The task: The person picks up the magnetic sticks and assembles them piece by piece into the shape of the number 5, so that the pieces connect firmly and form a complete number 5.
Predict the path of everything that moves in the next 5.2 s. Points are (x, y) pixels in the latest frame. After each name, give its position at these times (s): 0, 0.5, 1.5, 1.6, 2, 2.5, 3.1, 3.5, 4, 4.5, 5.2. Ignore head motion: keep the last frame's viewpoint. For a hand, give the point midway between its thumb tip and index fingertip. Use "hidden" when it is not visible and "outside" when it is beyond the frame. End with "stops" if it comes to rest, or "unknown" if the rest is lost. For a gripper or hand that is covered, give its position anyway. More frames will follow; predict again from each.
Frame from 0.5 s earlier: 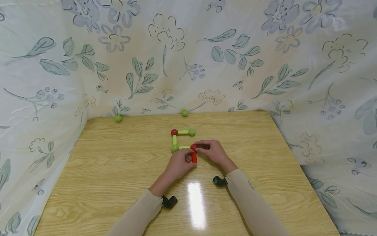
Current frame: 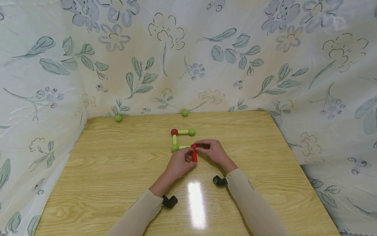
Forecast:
green magnetic ball: (118, 118) (118, 118) (118, 118) (118, 118) (118, 118) (118, 118) (118, 118) (119, 118) (119, 117) (121, 118) (128, 121)
left hand: (197, 158) (197, 158) (197, 158) (197, 158) (194, 156) (155, 132) (117, 118) (116, 119) (117, 116) (120, 118) (129, 122)

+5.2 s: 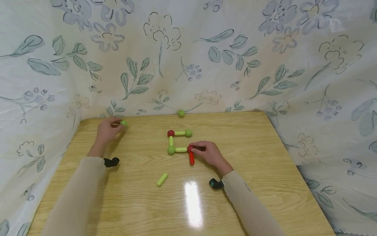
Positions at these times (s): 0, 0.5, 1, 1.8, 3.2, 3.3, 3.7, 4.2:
green magnetic ball: (123, 123) (136, 132) (151, 143) (166, 155) (187, 168) (189, 169) stops
left hand: (124, 123) (136, 131) (152, 144) (167, 156) (189, 169) (191, 169) stops

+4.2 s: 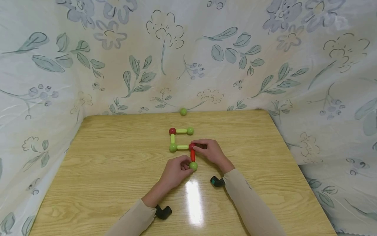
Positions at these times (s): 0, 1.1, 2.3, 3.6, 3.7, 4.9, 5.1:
lime green magnetic stick: hidden hidden (164, 176) (171, 169) (173, 169) (183, 167) (183, 168)
left hand: (194, 168) (194, 168) (167, 177) (174, 169) (175, 169) (186, 168) (187, 168)
right hand: (193, 146) (194, 145) (196, 166) stops

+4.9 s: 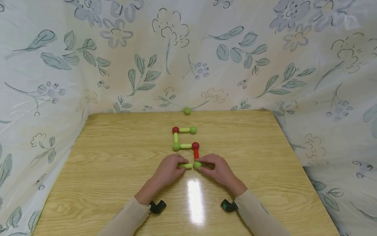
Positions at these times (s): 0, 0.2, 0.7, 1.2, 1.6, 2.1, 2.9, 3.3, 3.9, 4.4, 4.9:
left hand: (188, 167) (189, 167) (191, 166) (190, 166) (190, 164) (185, 143) (181, 120) (180, 117) (179, 117) (185, 110) (188, 108)

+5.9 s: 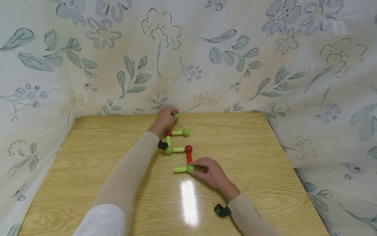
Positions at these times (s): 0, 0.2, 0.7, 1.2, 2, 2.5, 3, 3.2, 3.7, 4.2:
green magnetic ball: (176, 116) (174, 115) (169, 116) (169, 120) (167, 132) (164, 143) (163, 155) (164, 162) (167, 169) (169, 170)
left hand: (179, 116) (177, 115) (172, 116) (172, 120) (171, 131) (166, 143) (164, 157) (167, 163) (170, 170) (172, 171)

